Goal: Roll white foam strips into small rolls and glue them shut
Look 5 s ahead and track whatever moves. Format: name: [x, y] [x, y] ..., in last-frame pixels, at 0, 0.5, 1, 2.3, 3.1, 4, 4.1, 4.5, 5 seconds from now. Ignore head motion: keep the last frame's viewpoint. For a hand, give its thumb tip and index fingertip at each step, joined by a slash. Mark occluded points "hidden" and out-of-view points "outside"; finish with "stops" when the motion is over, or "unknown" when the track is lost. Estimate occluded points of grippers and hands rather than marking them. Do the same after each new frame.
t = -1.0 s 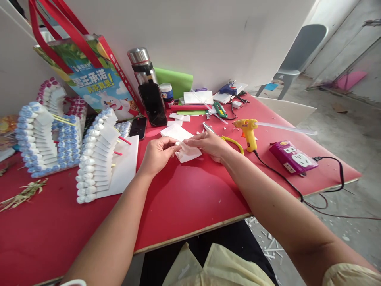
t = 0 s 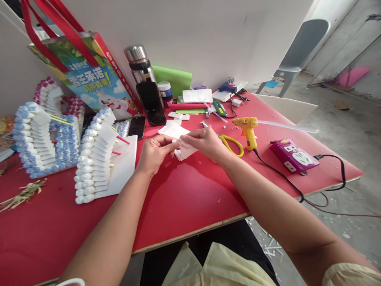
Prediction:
right hand: [181, 138]/[182, 144] [182, 142]/[184, 145] [183, 145]/[182, 148] [185, 145]/[187, 143] [186, 143]/[185, 142] [181, 141]/[186, 144] [180, 139]/[185, 143] [180, 140]/[181, 145] [187, 141]/[189, 139]

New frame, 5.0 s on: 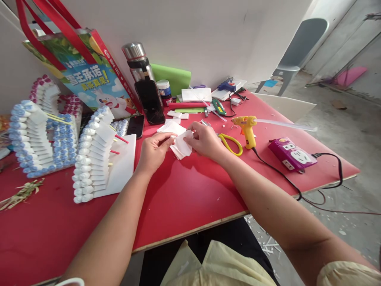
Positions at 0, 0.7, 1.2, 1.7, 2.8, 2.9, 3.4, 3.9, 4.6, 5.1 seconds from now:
thin white foam strip: [183, 143] [189, 148] [188, 150] [187, 141] [180, 140] [179, 140] [185, 147] [184, 143] [178, 142] [179, 143]
left hand: [174, 139]/[177, 136] [181, 142]/[186, 140] [181, 142]/[185, 139] [179, 139]/[181, 136] [179, 139]/[181, 137] [179, 139]/[180, 137] [180, 139]/[181, 136] [181, 140]/[182, 137] [184, 145]/[180, 141] [182, 145]/[180, 140]
right hand: [186, 140]/[189, 138] [179, 141]/[184, 147] [180, 143]/[185, 144] [182, 140]/[186, 139] [180, 141]/[184, 150] [181, 142]/[185, 150] [178, 136]/[180, 146] [181, 141]/[184, 145] [184, 144]/[182, 147] [179, 142]/[183, 148]

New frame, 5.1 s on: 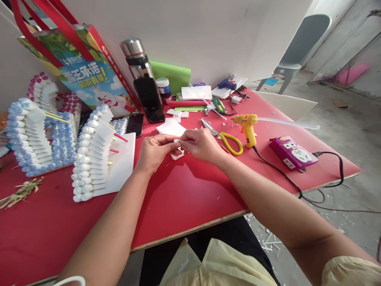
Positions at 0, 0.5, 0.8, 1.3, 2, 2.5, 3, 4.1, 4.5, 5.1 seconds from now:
thin white foam strip: [178, 141] [182, 146] [185, 148] [185, 149] [182, 141] [186, 144] [186, 145] [176, 139] [176, 141] [178, 141]
right hand: [179, 141]/[182, 146] [179, 138]/[183, 143] [178, 140]/[183, 143] [179, 142]/[185, 146] [180, 131]/[183, 139] [185, 130]/[177, 138] [183, 139]/[178, 140] [178, 138]/[181, 142] [179, 141]/[181, 145] [182, 142]/[182, 145]

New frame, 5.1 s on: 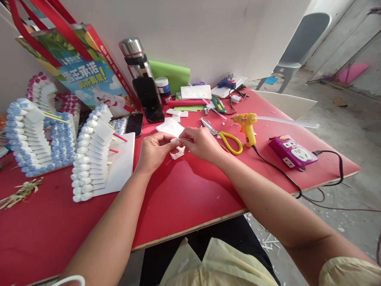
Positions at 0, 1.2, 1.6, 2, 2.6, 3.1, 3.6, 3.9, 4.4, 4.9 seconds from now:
right hand: [181, 141]/[181, 145] [177, 137]/[183, 139] [184, 139]/[186, 141] [188, 127]/[181, 139] [182, 136]/[182, 140] [175, 140]/[181, 135] [177, 137]/[182, 140] [177, 136]/[183, 141] [180, 139]/[183, 145] [183, 138]/[186, 146]

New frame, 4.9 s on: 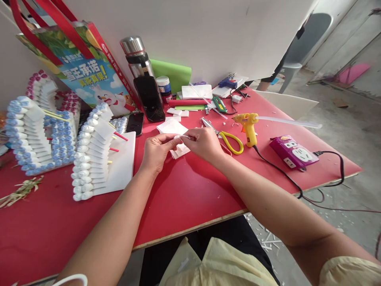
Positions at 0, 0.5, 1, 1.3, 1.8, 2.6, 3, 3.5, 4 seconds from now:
thin white foam strip: [182, 137] [179, 138] [178, 140] [178, 141] [180, 139] [181, 139] [177, 140] [177, 143] [179, 138]
left hand: [181, 139]/[180, 135] [180, 141]/[175, 138] [181, 143]/[176, 139] [180, 143]/[178, 138] [182, 142]/[180, 137] [184, 143]/[180, 137] [183, 144]/[178, 139] [186, 148]/[175, 145] [182, 141]/[183, 138]
right hand: [184, 137]/[187, 145] [181, 141]/[180, 147] [181, 141]/[181, 149] [180, 144]/[180, 151] [179, 134]/[180, 143] [183, 140]/[186, 144] [184, 142]/[182, 146] [185, 145]/[181, 150] [181, 141]/[183, 148]

